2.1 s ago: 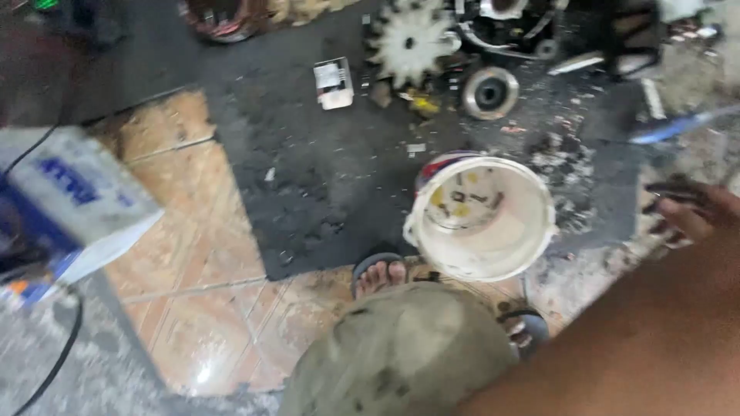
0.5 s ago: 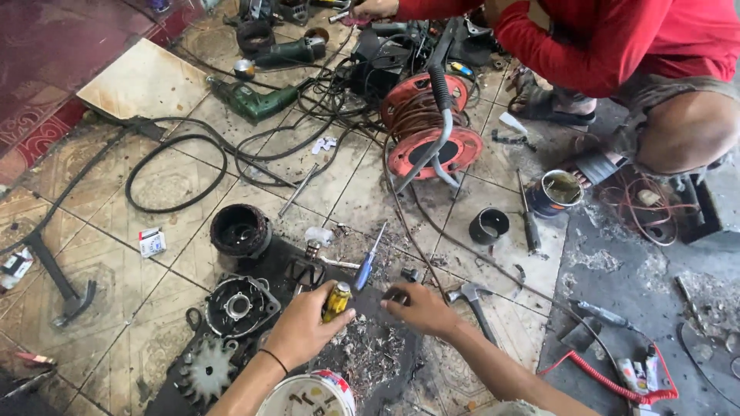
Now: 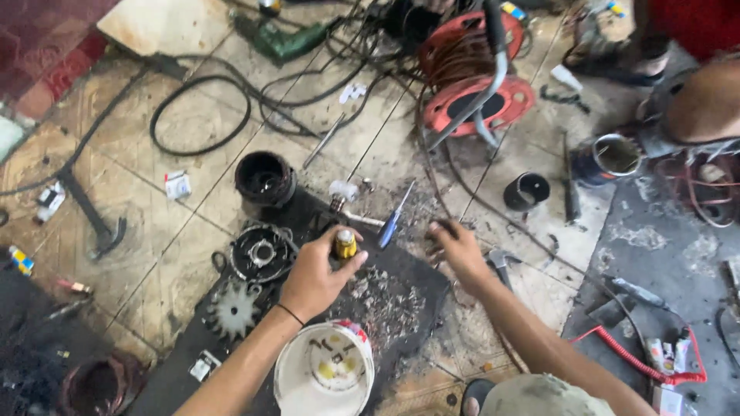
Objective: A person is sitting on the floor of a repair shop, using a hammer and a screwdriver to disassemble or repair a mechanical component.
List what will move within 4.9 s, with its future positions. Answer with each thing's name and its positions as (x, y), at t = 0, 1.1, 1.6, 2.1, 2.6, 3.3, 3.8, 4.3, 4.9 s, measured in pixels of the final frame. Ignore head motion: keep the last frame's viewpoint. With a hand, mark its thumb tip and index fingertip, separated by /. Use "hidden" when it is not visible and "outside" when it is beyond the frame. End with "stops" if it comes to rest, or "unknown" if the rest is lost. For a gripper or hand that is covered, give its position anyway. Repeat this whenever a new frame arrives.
yellow-handled flat screwdriver: (346, 245) (290, 268) (326, 254) (379, 253) (371, 261) (370, 264) (377, 259) (393, 264) (395, 263)
small dark metal part: hidden hidden hidden hidden hidden (424, 280) (421, 295) stops
left hand: (364, 259)/(358, 244) (312, 275)/(308, 261) (345, 263)/(342, 250) (393, 264)/(392, 253) (385, 270)/(385, 258) (377, 264)/(374, 254) (385, 264)/(382, 249) (400, 271)/(397, 256) (401, 268)/(399, 253)
right hand: (432, 229)/(434, 227) (369, 244)/(375, 237) (396, 259)/(394, 252) (428, 283)/(426, 276) (418, 280)/(415, 279) (424, 280)/(424, 278) (425, 298)/(425, 288) stops

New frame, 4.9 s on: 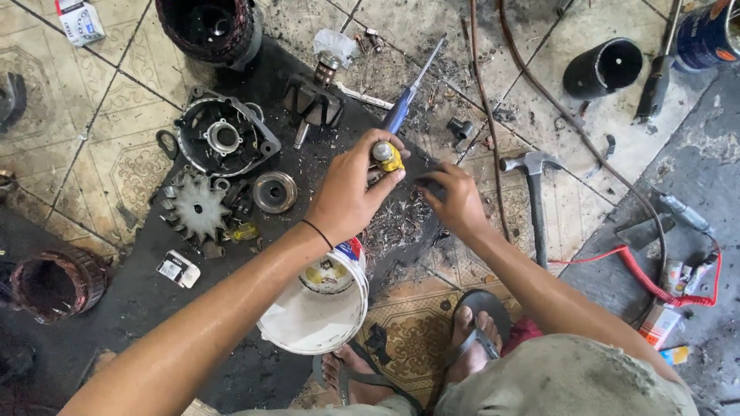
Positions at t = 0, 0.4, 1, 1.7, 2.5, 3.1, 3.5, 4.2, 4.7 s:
yellow-handled flat screwdriver: (392, 162) (396, 162) (418, 166) (421, 169) (427, 169) (423, 167) (426, 172) (431, 175) (428, 183)
left hand: (400, 171)/(399, 149) (404, 176)/(405, 146) (422, 178)/(422, 149) (425, 179)/(423, 148) (433, 182)/(429, 149) (429, 180)/(426, 149) (433, 185)/(429, 153) (435, 191)/(433, 161) (433, 192)/(435, 166)
right hand: (420, 191)/(423, 180) (427, 186)/(431, 180) (423, 189)/(428, 187) (423, 189)/(429, 189) (422, 188)/(430, 192) (421, 190)/(430, 191) (421, 189)/(431, 193) (418, 199)/(430, 196) (500, 200)/(536, 189)

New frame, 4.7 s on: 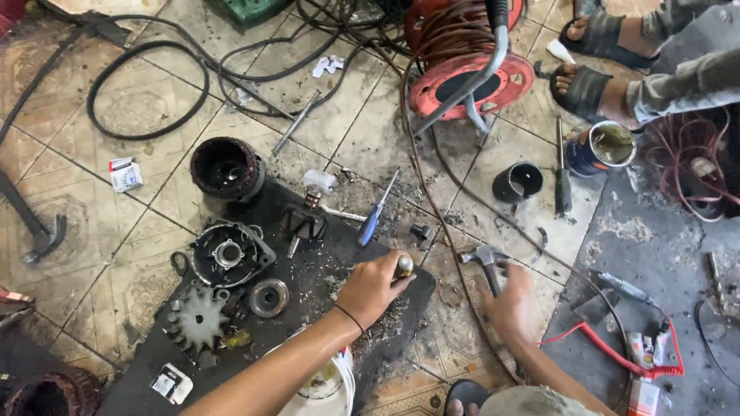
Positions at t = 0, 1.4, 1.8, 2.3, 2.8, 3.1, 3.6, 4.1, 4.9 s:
yellow-handled flat screwdriver: (404, 269) (404, 260) (404, 258) (405, 255) (411, 261) (412, 263) (416, 260) (417, 265) (411, 270)
claw hammer with black handle: (491, 275) (494, 262) (487, 264) (477, 257) (499, 243) (492, 257) (534, 258) (522, 253) (483, 270)
right hand: (470, 279)/(499, 266) (501, 292)/(504, 265) (508, 299)/(502, 263) (514, 294)/(495, 258) (533, 272)/(521, 244) (533, 286)/(518, 256) (545, 292)/(527, 267) (547, 291)/(545, 259) (523, 303)/(507, 271)

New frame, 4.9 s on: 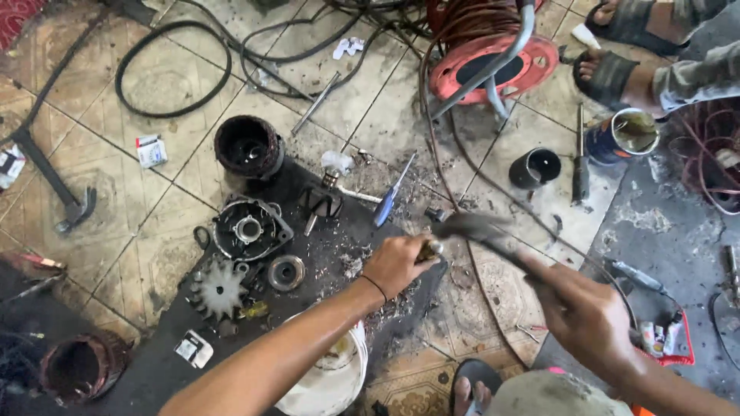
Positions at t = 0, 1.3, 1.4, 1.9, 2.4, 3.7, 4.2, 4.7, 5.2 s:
yellow-handled flat screwdriver: (428, 251) (416, 251) (412, 252) (387, 233) (376, 234) outside outside hidden hidden
claw hammer with black handle: (504, 251) (477, 253) (493, 249) (503, 261) (480, 243) stops
left hand: (431, 256)/(430, 237) (422, 256)/(423, 236) (419, 254)/(421, 236) (400, 242)/(384, 224) (381, 237)/(366, 225) outside outside unknown
right hand: (542, 286)/(528, 254) (518, 286)/(503, 255) (523, 285)/(515, 250) (508, 278)/(513, 263) (419, 261)/(419, 243) (530, 391)/(555, 387) unknown

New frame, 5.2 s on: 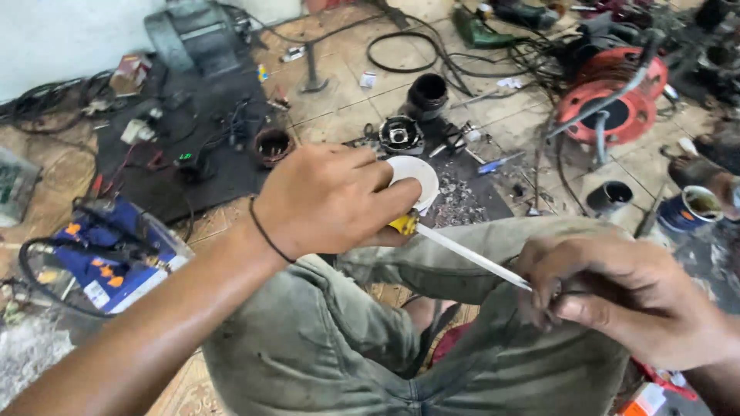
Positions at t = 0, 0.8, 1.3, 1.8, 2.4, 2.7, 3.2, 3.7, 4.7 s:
yellow-handled flat screwdriver: (423, 230) (417, 124) (405, 128) (405, 149) (421, 148) (423, 147) (413, 145) (423, 143) (421, 146)
white plastic bucket: (413, 185) (413, 185) (413, 185) (415, 179) (427, 181) (428, 182) (420, 183) (427, 180) (424, 186)
small dark metal part: (546, 298) hidden hidden (440, 177) (437, 179) hidden hidden hidden (433, 178)
left hand: (407, 224)/(401, 186) (421, 139)/(408, 138) (407, 141)/(398, 143) (399, 162)/(396, 150) (417, 163)/(413, 147) (417, 163)/(413, 147) (407, 163)/(404, 148) (415, 161)/(415, 143) (414, 164)/(412, 148)
right hand: (554, 306)/(543, 304) (459, 175)/(459, 180) (462, 152)/(459, 157) (445, 183)/(443, 178) (444, 185)/(441, 180) (425, 189)/(423, 186) (420, 195)/(418, 193) (419, 195)/(423, 204) (441, 183)/(439, 180)

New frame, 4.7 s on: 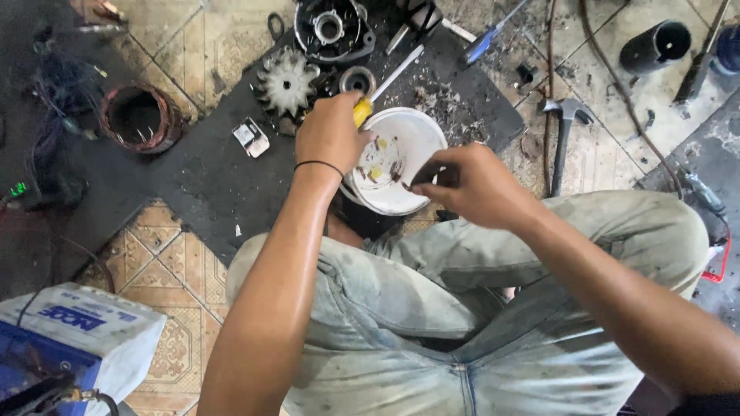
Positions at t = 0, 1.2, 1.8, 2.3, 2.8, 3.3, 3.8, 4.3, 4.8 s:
yellow-handled flat screwdriver: (375, 96) (374, 87) (378, 115) (357, 141) (354, 139) (331, 131) (317, 122) (327, 131) (330, 133)
white plastic bucket: (393, 161) (355, 170) stops
small dark metal part: (407, 186) (492, 141) hidden hidden hidden hidden hidden hidden hidden
left hand: (370, 138)/(360, 101) (388, 102)/(362, 115) (389, 141)/(362, 150) (365, 161)/(344, 160) (363, 157)/(338, 170) (342, 145)/(323, 166) (326, 140)/(309, 158) (335, 149)/(315, 173) (343, 152)/(323, 161)
right hand: (424, 196)/(419, 185) (499, 144)/(494, 136) (503, 128)/(504, 122) (502, 136)/(508, 121) (505, 124)/(499, 107) (489, 123)/(488, 112) (483, 119)/(482, 112) (482, 125)/(480, 115) (484, 127)/(485, 111)

